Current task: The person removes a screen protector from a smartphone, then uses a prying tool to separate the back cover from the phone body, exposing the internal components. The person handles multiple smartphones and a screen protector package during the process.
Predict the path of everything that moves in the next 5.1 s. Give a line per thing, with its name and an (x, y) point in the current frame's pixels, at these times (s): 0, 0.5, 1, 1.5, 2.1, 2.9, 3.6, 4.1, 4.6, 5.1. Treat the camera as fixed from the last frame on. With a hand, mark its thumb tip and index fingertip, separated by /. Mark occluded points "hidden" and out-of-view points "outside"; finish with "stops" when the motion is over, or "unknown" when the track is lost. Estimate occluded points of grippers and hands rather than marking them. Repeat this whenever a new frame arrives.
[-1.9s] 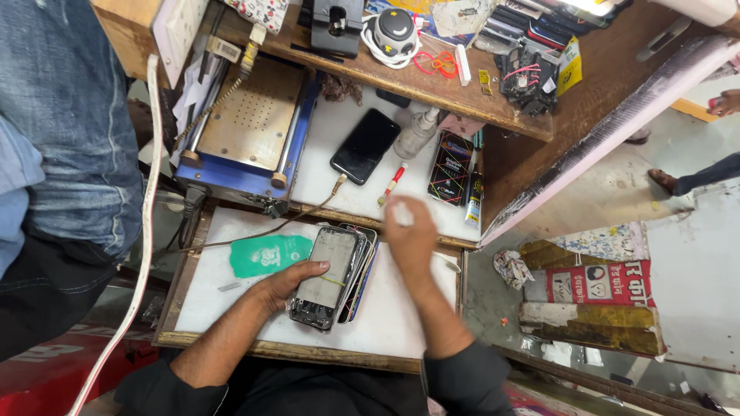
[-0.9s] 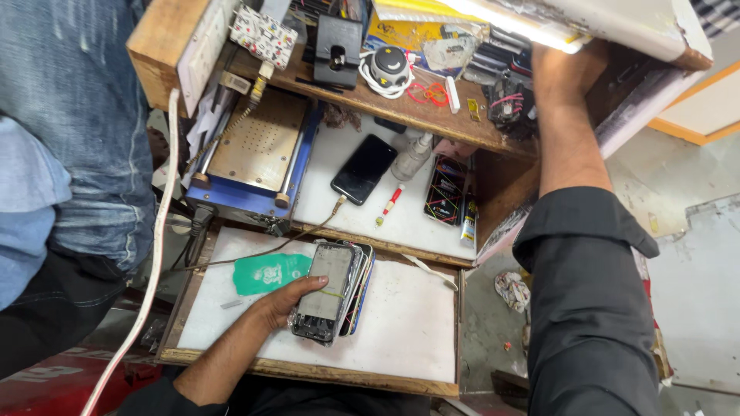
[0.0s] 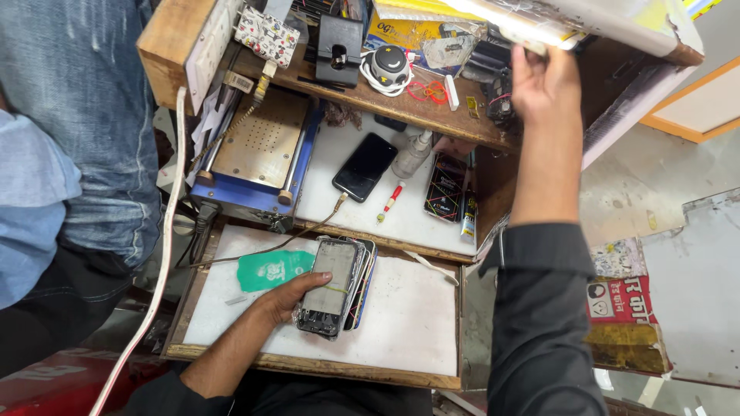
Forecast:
bundled stack of disassembled phones: (335, 284) (323, 297) (350, 323) (468, 210) (544, 59) hidden hidden hidden hidden hidden
light blue smartphone: (532, 42) (422, 282) (391, 298) (391, 298) (391, 298) (391, 298) (391, 298) (391, 298) (385, 293) (348, 306)
clear phone case with gold rim: hidden (422, 282) (391, 298) (391, 298) (391, 298) (391, 298) (391, 298) (391, 298) (387, 293) (350, 305)
yellow screen protector package: (421, 9) (421, 9) (421, 9) (421, 9) (421, 9) (421, 9) (421, 9) (417, 29) (391, 121) (358, 243)
red rubber bands: hidden (421, 283) (391, 298) (391, 298) (391, 298) (391, 298) (391, 298) (391, 298) (386, 293) (348, 306)
left hand: (330, 274)/(344, 283) (316, 289)/(337, 293) (349, 318)/(354, 284) (464, 241)/(437, 176) (545, 50)/(536, 34) outside (561, 43)/(565, 19) (429, 73)/(466, 5) outside (397, 230)/(408, 194)
right hand: (555, 22)/(545, 21) (452, 313)/(442, 293) (358, 350)/(379, 292) (481, 237)/(496, 203) (537, 83)/(581, 48) (554, 7)/(571, 0) (452, 278)/(451, 269) (454, 303)/(452, 294) (401, 327)/(424, 285) (368, 332)/(378, 294)

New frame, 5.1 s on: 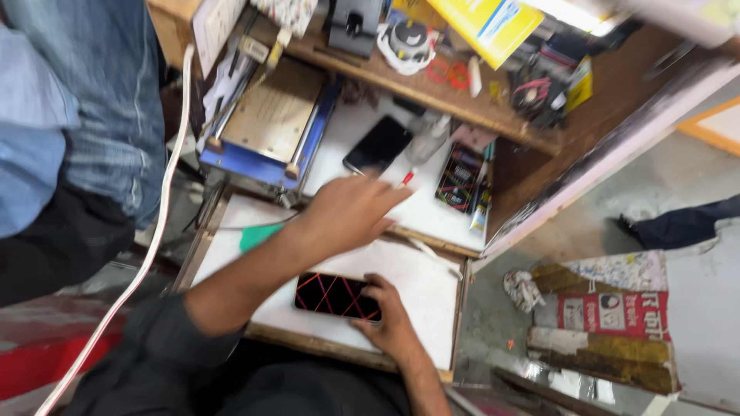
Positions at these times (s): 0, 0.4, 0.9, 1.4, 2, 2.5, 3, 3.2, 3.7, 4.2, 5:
light blue smartphone: (338, 296) (347, 286) (349, 286) (349, 288) (354, 304) (354, 310) (318, 282) (287, 265) (291, 270) (290, 270) (294, 278)
clear phone case with gold rim: (338, 296) (345, 287) (347, 288) (347, 290) (350, 305) (350, 308) (343, 300) stops
yellow screen protector package: (486, 23) (486, 23) (486, 23) (486, 23) (486, 23) (486, 23) (486, 23) (353, 234) (452, 83) hidden hidden
red rubber bands: (338, 296) (349, 286) (351, 286) (351, 288) (355, 304) (355, 310) (315, 283) (286, 256) (292, 266) (290, 262) (294, 278)
left hand: (387, 228)/(402, 192) (324, 319)/(333, 263) (319, 332)/(328, 276) (322, 331)/(333, 277) (324, 329)/(345, 283) (320, 334)/(348, 293) (314, 308)/(305, 257) (270, 278)/(288, 257) (279, 294)/(286, 260) (276, 283)/(287, 268) (266, 278)/(300, 251)
right hand: (351, 326)/(364, 290) (359, 307)/(370, 264) (362, 320)/(361, 285) (367, 321)/(368, 285) (377, 302)/(367, 283) (379, 304)/(362, 291) (363, 286)/(362, 280) (367, 263)/(374, 253) (434, 125)/(443, 102) outside (383, 229)/(381, 224)

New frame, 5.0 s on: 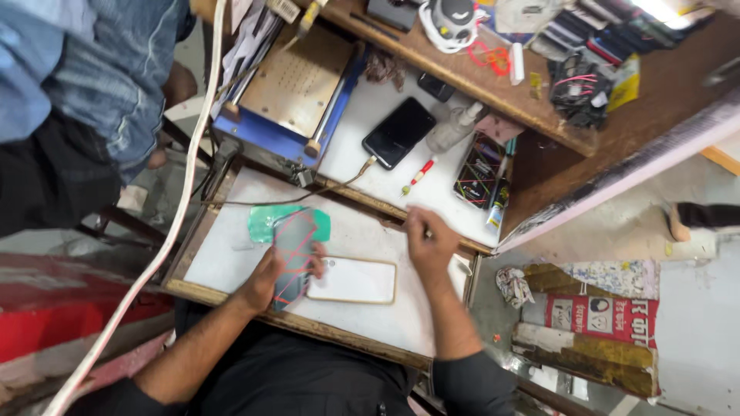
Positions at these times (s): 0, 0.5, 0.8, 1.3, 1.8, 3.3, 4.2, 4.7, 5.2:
light blue smartphone: (293, 257) (353, 261) (346, 266) (342, 270) (338, 265) (357, 213) (354, 220) (348, 214) (346, 216)
red rubber bands: (293, 257) (351, 257) (346, 260) (341, 266) (336, 262) (360, 217) (356, 214) (353, 217) (350, 215)
left hand: (278, 257)/(315, 228) (360, 250)/(373, 269) (351, 247)/(371, 277) (349, 253)/(374, 278) (335, 237)/(370, 272) (359, 216)/(368, 208) (356, 218)/(365, 209) (349, 212)/(356, 203) (348, 217)/(350, 204)
right hand: (413, 211)/(412, 205) (393, 240)/(395, 229) (391, 244)/(387, 239) (382, 254)/(380, 243) (389, 254)/(379, 238) (376, 246)/(376, 225) (390, 322)/(380, 320) (365, 253)/(368, 237) (366, 256)/(364, 238)

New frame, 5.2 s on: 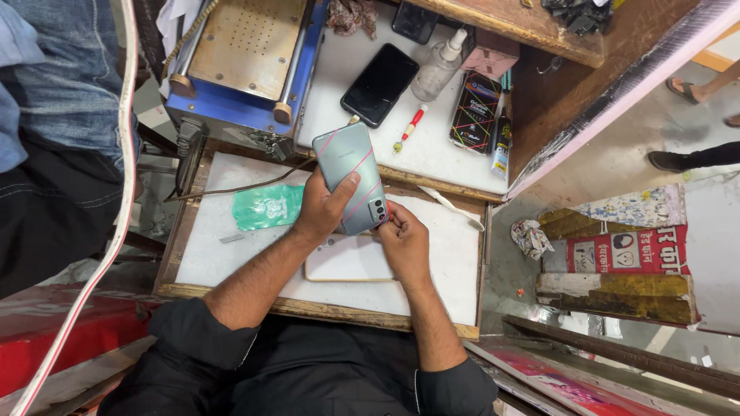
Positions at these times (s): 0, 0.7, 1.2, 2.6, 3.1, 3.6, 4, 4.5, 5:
light blue smartphone: (351, 179) (342, 174) (343, 178) (370, 223) (362, 215) (339, 183) (368, 195) (374, 239) (359, 249)
clear phone case with gold rim: (350, 259) (350, 259) (350, 259) (350, 259) (350, 259) (348, 254) (406, 228) (383, 227) (383, 227)
red rubber bands: (356, 180) (349, 174) (348, 177) (389, 157) outside outside stops
left hand: (354, 178)/(354, 164) (343, 168)/(345, 154) (346, 174)/(346, 161) (383, 211)/(390, 199) (371, 199)/(384, 188) (334, 153)/(350, 154) (368, 179)/(375, 161) (359, 264)/(360, 235) (236, 240)/(233, 234)
right hand: (381, 220)/(375, 202) (390, 211)/(377, 194) (390, 217)/(376, 202) (391, 160)/(381, 167) outside (381, 269)/(375, 217) (389, 249)/(411, 203) (372, 233)/(405, 217) (364, 236)/(406, 215)

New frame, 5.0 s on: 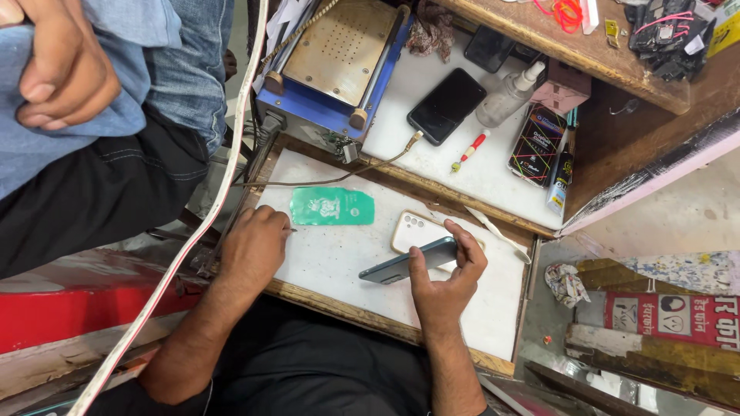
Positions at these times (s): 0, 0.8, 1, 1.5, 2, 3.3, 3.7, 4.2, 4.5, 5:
light blue smartphone: (408, 261) (418, 262) (423, 259) (420, 258) (409, 268) (416, 261) (410, 260) (414, 258) (416, 263) (418, 256)
thin metal prying blade: (290, 230) (419, 247) (421, 244) (424, 236) (421, 250) hidden hidden hidden hidden hidden
left hand: (288, 233)/(286, 227) (412, 257)/(416, 244) (413, 255)/(418, 244) (414, 248)/(420, 239) (420, 252)/(420, 244) (408, 251)/(415, 239) (405, 247)/(415, 233) (412, 246)/(409, 243) (348, 167)/(343, 164) (328, 182)/(313, 167)
right hand: (414, 249)/(463, 235) (443, 257)/(448, 232) (444, 253)/(448, 231) (440, 250)/(443, 243) (436, 257)/(447, 249) (411, 257)/(437, 247) (408, 255)/(432, 242) (443, 247)/(439, 240) (435, 249)/(470, 250) (427, 243)/(454, 245)

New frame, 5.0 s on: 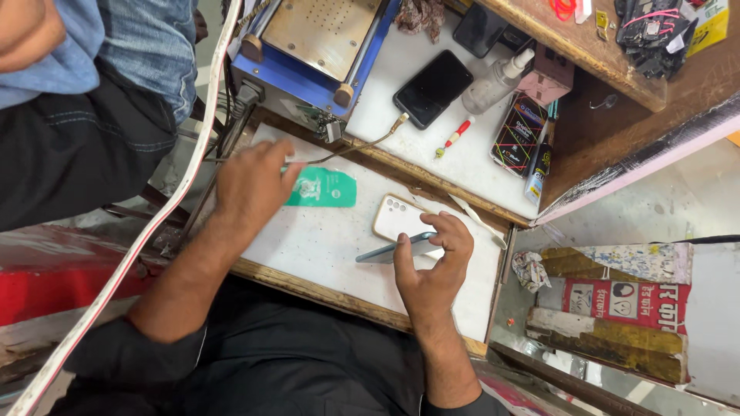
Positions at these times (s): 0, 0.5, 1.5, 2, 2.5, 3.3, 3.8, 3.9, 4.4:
light blue smartphone: (395, 247) (396, 254) (394, 268) (408, 270) (389, 260) stops
green plastic prying card: (320, 187) (320, 187) (320, 187) (320, 187) (320, 187) (320, 187) (324, 205) (322, 206) (354, 215)
left hand: (303, 166)/(288, 150) (303, 207)/(311, 166) (400, 85)/(403, 62) (297, 259)/(305, 219) (179, 242)/(169, 236) (257, 297)/(246, 307) (303, 230)/(300, 175) (302, 228)/(295, 173) (336, 218)/(333, 197)
right hand: (404, 235)/(432, 238) (405, 241)/(433, 246) (397, 257)/(425, 262) (420, 260)/(451, 265) (381, 250)/(406, 255) (387, 245)/(411, 247) (394, 252)/(419, 247) (397, 261)/(419, 251) (394, 256)/(406, 242)

